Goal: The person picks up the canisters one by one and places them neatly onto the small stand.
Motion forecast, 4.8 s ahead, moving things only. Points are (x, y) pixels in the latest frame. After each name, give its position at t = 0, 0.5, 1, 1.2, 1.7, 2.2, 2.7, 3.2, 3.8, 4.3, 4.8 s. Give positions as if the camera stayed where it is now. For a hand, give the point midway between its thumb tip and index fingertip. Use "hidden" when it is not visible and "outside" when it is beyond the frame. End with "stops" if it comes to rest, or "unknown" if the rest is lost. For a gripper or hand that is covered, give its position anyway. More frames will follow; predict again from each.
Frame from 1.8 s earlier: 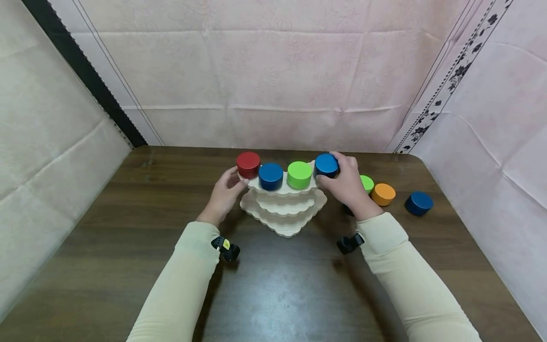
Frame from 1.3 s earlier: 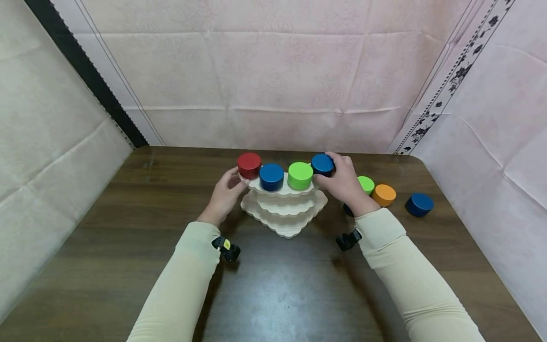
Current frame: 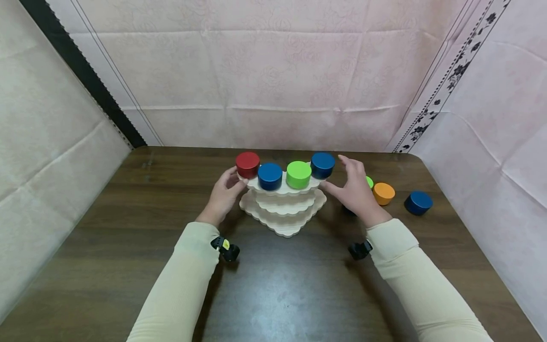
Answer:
blue round canister: (347, 211) (347, 211) (347, 211) (347, 211) (355, 202) (355, 202) (354, 202) (349, 202) (337, 202) (329, 201) (325, 200)
right hand: (329, 169) (339, 179) (345, 189) (346, 191) (348, 196) (350, 198) (351, 200) (346, 200) (334, 200) (327, 200) (323, 198)

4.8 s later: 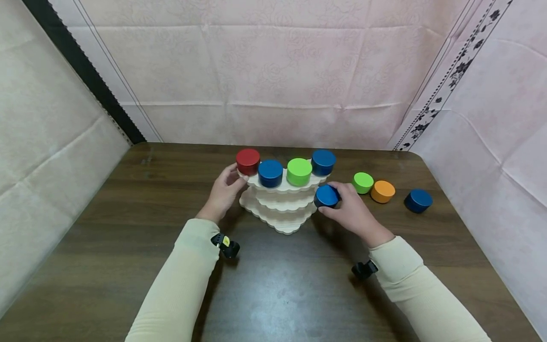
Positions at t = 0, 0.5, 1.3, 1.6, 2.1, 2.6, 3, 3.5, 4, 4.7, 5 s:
blue round canister: (326, 198) (323, 196) (320, 195) (318, 194) (315, 194) (310, 194) stops
right hand: (323, 196) (320, 194) (316, 193) (315, 193) (311, 193) (310, 193) (309, 193) (324, 196) (344, 196) (378, 197) (399, 194)

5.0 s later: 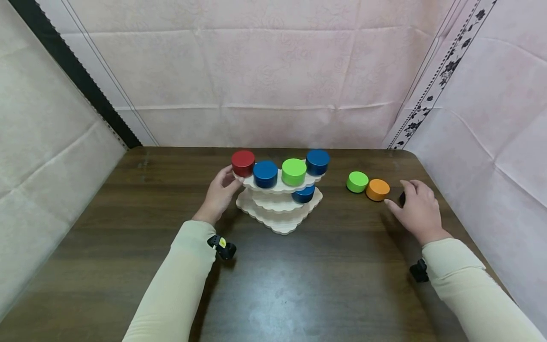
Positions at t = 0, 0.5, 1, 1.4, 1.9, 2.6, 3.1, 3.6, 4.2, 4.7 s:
blue round canister: (411, 197) (411, 197) (412, 196) (413, 196) (412, 197) (410, 194) (404, 191) (387, 188) (363, 194) (347, 199)
right hand: (393, 192) (404, 190) (408, 191) (410, 192) (412, 195) (408, 193) (400, 188) (382, 188) (360, 194) (343, 197)

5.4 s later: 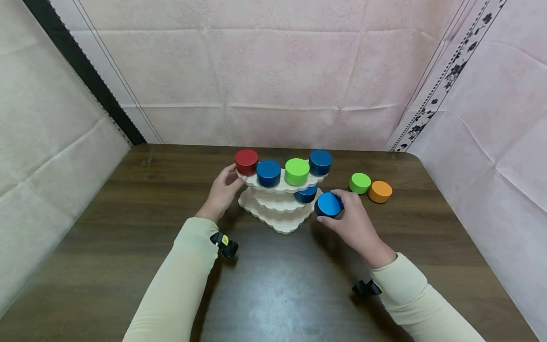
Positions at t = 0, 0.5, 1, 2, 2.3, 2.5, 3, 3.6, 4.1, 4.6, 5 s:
blue round canister: (328, 206) (309, 210) (296, 210) (288, 208) (286, 207) (285, 206) (283, 206) (281, 202) (276, 199) stops
right hand: (324, 205) (305, 208) (293, 209) (285, 208) (283, 206) (282, 206) (280, 206) (279, 204) (275, 202) (276, 201) (280, 202)

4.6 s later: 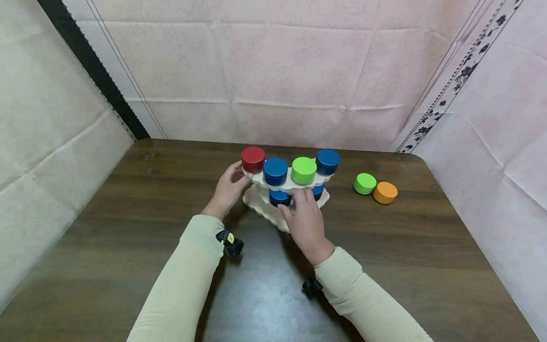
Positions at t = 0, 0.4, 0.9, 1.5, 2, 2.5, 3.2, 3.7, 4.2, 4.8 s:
right hand: (281, 200) (286, 201) (310, 197) (340, 191) (358, 187) (370, 183) (378, 184) (381, 189) stops

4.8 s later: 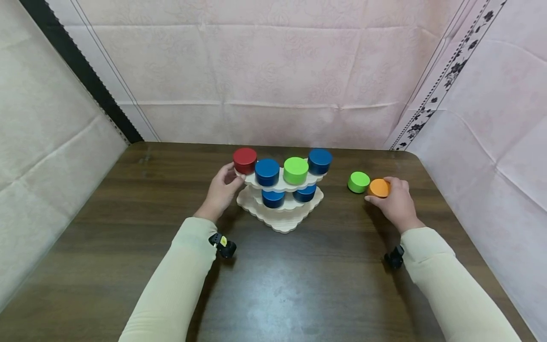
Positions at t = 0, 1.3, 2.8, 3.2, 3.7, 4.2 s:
orange round canister: (378, 189) (337, 202) (314, 201) stops
right hand: (374, 188) (332, 200) (306, 201) (306, 201) (309, 199) (311, 195)

